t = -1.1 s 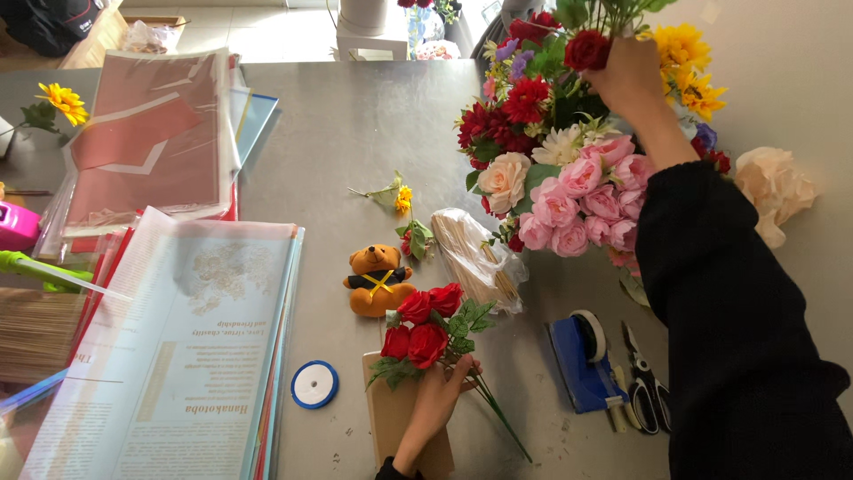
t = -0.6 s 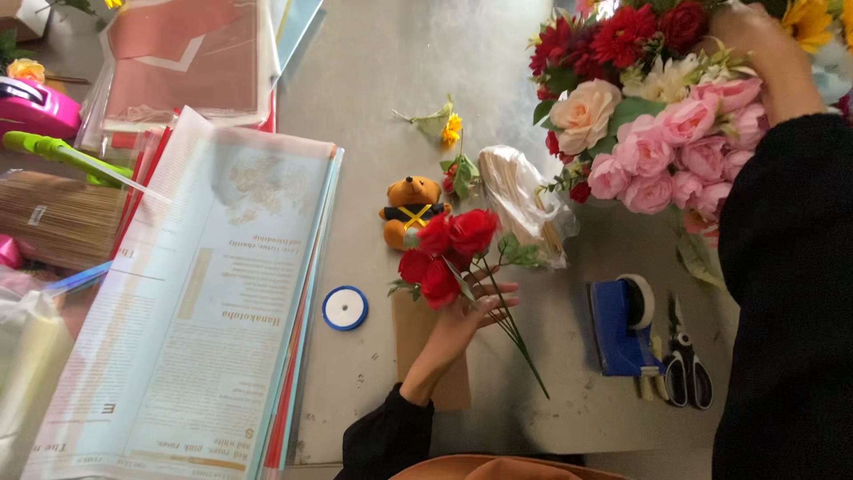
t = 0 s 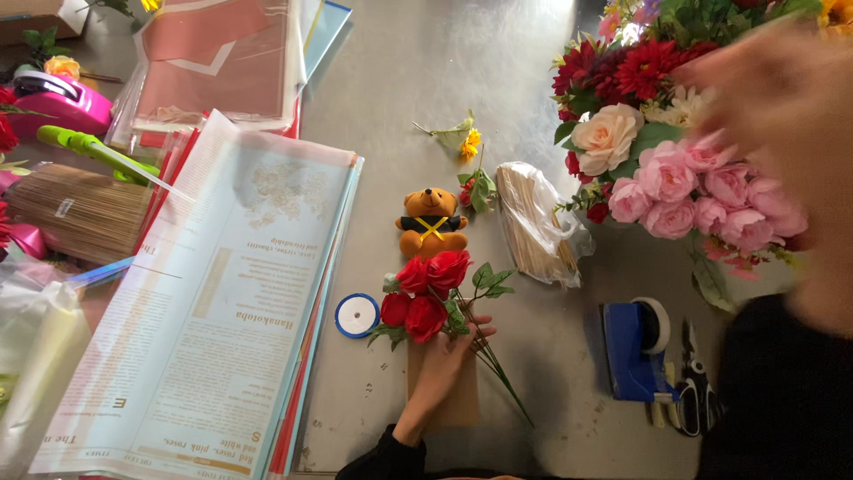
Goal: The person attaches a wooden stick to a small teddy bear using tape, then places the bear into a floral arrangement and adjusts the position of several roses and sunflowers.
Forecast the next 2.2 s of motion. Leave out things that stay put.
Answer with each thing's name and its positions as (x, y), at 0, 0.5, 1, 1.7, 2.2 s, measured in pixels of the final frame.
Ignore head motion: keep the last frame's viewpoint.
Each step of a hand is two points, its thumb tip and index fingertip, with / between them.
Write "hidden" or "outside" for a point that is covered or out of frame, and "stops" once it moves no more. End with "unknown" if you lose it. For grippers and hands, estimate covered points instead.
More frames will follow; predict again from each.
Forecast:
bunch of red roses with green stems: (429, 301) (460, 301) (541, 296) (557, 287) (557, 287)
small yellow sunflower stem: (468, 143) (468, 143) (468, 143) (463, 156) outside
small red bud sprig with leaves: (476, 189) (457, 151) hidden hidden hidden
red flower stem with pink blossoms: hidden outside outside outside (773, 37)
left hand: (471, 325)/(476, 305) (500, 336)/(490, 346) (533, 335)/(495, 341) (452, 151)/(452, 142) (734, 33)/outside
right hand: (702, 79)/(688, 82) (477, 153)/(466, 151) outside/(834, 141) (771, 46)/(785, 50) (719, 96)/(733, 87)

